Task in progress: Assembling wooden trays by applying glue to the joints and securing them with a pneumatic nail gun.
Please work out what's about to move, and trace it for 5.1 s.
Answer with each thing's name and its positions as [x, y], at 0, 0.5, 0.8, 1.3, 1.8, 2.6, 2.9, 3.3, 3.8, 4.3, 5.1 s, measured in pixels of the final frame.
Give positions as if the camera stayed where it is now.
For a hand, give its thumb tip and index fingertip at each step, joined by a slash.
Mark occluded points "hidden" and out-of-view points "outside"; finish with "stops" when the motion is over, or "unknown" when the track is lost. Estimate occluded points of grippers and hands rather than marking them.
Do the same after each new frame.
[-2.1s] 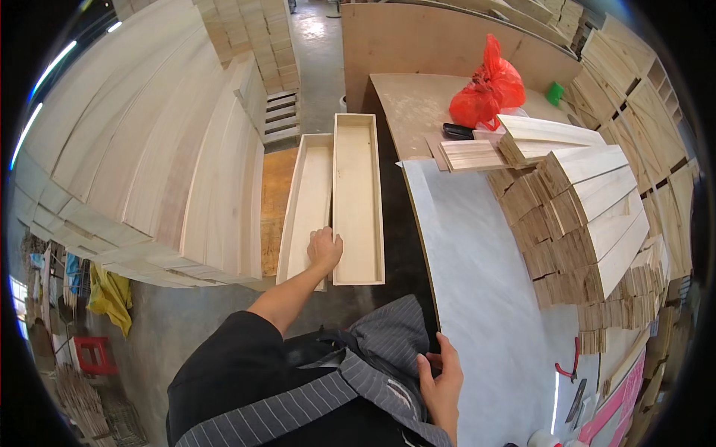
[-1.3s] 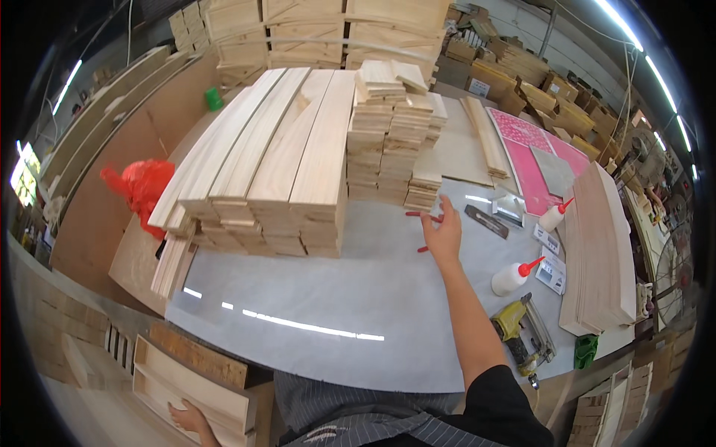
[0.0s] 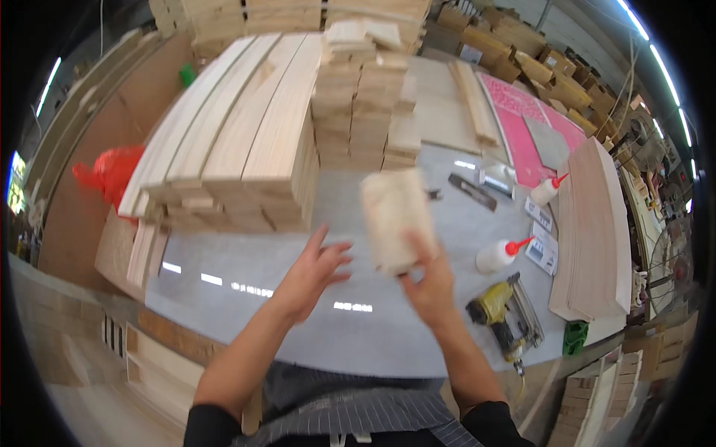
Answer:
bundle of short wooden boards: [398, 220] [364, 301] [363, 297] [363, 307] [362, 307] [361, 307] [361, 306] [361, 307] [362, 306] [358, 308] [360, 302]
left hand: [341, 248]/[333, 227] [384, 321]/[340, 257] [382, 319]/[344, 258] [381, 332]/[335, 268] stops
right hand: [399, 273]/[407, 229] [411, 280]/[382, 245] [393, 280]/[379, 250] [391, 278]/[371, 272] [387, 289]/[371, 273] [383, 300]/[372, 274] [385, 301]/[376, 272] [389, 320]/[398, 272] [393, 318]/[397, 308] [393, 318]/[395, 308] [436, 176]/[426, 187]

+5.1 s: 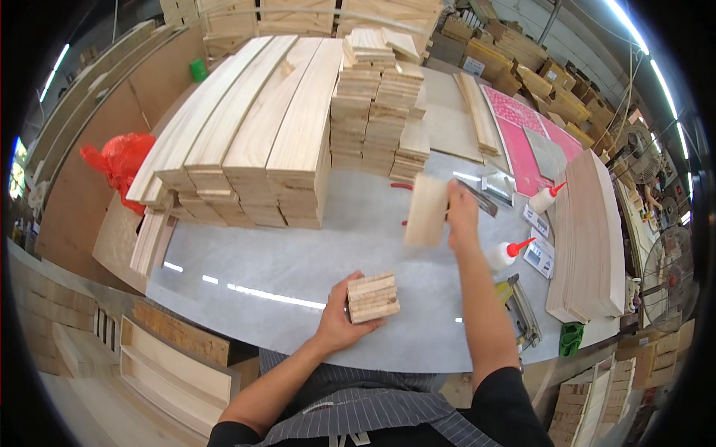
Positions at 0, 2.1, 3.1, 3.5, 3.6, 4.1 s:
white glue bottle with red nozzle: [502, 255] [463, 309] [439, 313] [435, 316] [436, 316] [440, 313]
right hand: [448, 183]/[437, 194] [451, 342]/[490, 291] [438, 335]/[470, 289] stops

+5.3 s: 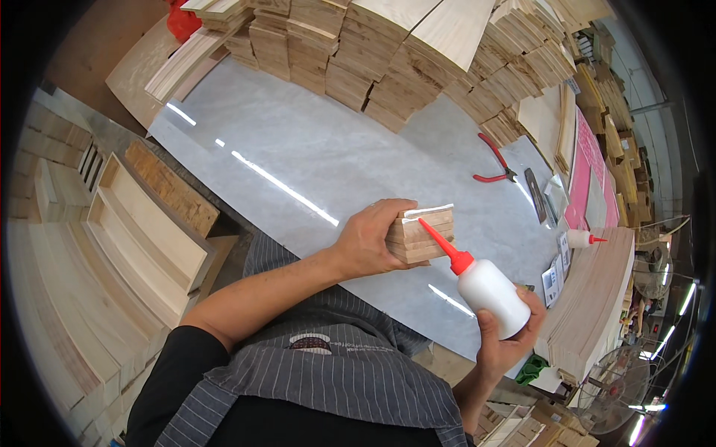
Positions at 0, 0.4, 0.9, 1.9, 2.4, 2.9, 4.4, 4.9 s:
white glue bottle with red nozzle: [490, 294] [506, 291] [483, 300] [481, 306] [504, 302] [482, 312] [487, 316] [507, 312]
right hand: [477, 316]/[519, 292] [497, 307]/[533, 292] [470, 323]/[515, 297] [468, 328]/[514, 304] [494, 318]/[530, 303] [468, 334]/[515, 310] [474, 334]/[518, 314] [498, 329]/[534, 313]

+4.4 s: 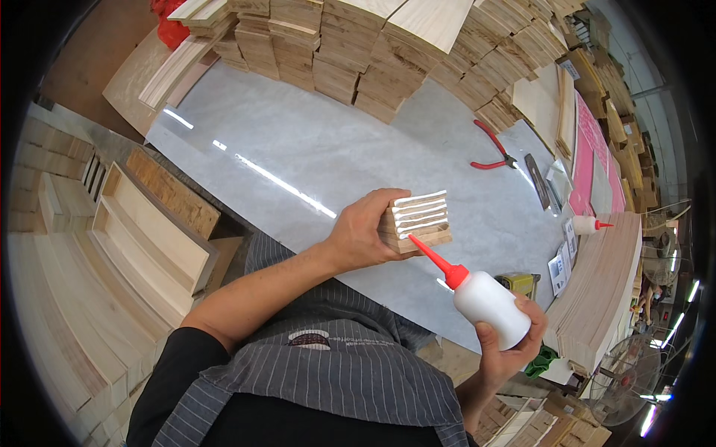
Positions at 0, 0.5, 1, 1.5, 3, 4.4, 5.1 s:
bundle of short wooden boards: [418, 222] [416, 222] [418, 221] [417, 222] [417, 221] [495, 118] [495, 118]
white glue bottle with red nozzle: [489, 306] [510, 302] [486, 314] [503, 309] [509, 309] [527, 220] [527, 220]
left hand: [415, 253]/[410, 196] [418, 255]/[410, 197] [416, 253]/[409, 196] [419, 255]/[410, 196] [416, 254]/[409, 195] [467, 149]/[454, 100] outside
right hand: [475, 326]/[521, 304] [501, 320]/[539, 302] [473, 336]/[520, 308] [492, 327]/[534, 308] [502, 327]/[536, 307] [473, 164]/[515, 169] [485, 138]/[525, 147]

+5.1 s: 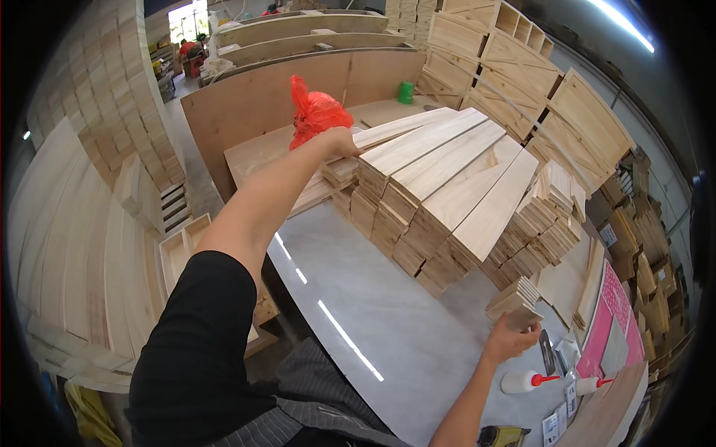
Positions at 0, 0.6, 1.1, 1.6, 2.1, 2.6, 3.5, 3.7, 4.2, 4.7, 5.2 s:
short wooden board with glued edge: [524, 316] [456, 397] [454, 398] [451, 393] [452, 393] [461, 399] [461, 400] [439, 389] [431, 389] [446, 398] [443, 411]
long wooden plank: [401, 126] [317, 183] [346, 255] [346, 265] [351, 276] [349, 257] [352, 258] [353, 287] [383, 317] [393, 319] [389, 316]
left hand: [365, 159]/[346, 145] [342, 256]/[345, 251] [389, 324]/[382, 338] [391, 369]/[422, 343] [400, 376]/[433, 351] [418, 374]/[429, 360] [430, 368]/[442, 353] [400, 369]/[439, 349] [400, 395]/[450, 370] [410, 391]/[455, 363] [414, 394]/[463, 364]
right hand: [507, 316]/[537, 323] [441, 406]/[484, 375] [435, 407]/[480, 387] [428, 401]/[473, 380] [431, 404]/[476, 382] [439, 408]/[484, 389] [435, 411]/[480, 389] [418, 403]/[461, 378] [412, 401]/[448, 372] [441, 412]/[462, 378] [442, 405]/[454, 390]

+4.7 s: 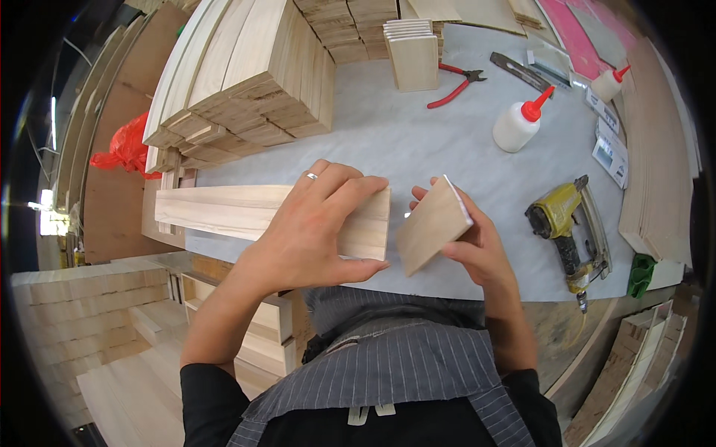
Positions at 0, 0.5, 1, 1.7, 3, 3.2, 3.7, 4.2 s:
short wooden board with glued edge: [432, 225] [451, 238] [405, 225] [400, 227] [399, 230] [398, 230] hidden hidden
long wooden plank: [268, 215] [261, 216] [264, 215] [272, 215] [283, 215] [282, 215] [270, 217] [262, 207]
yellow pneumatic nail gun: [568, 229] [568, 229] [568, 229] [568, 229] [568, 229] [568, 229] [568, 229] [570, 215]
left hand: [370, 260]/[382, 186] [372, 262]/[386, 181] [380, 266]/[391, 184] [376, 264]/[391, 192] [372, 261]/[390, 193] [371, 262]/[390, 194] [377, 258]/[391, 195] [397, 250]/[405, 195]
right hand: [436, 250]/[433, 183] [438, 235]/[443, 201] [400, 257]/[398, 189] [393, 256]/[393, 192] [391, 257]/[392, 192] [390, 257]/[392, 192] [490, 243]/[524, 182] [566, 239]/[585, 202]

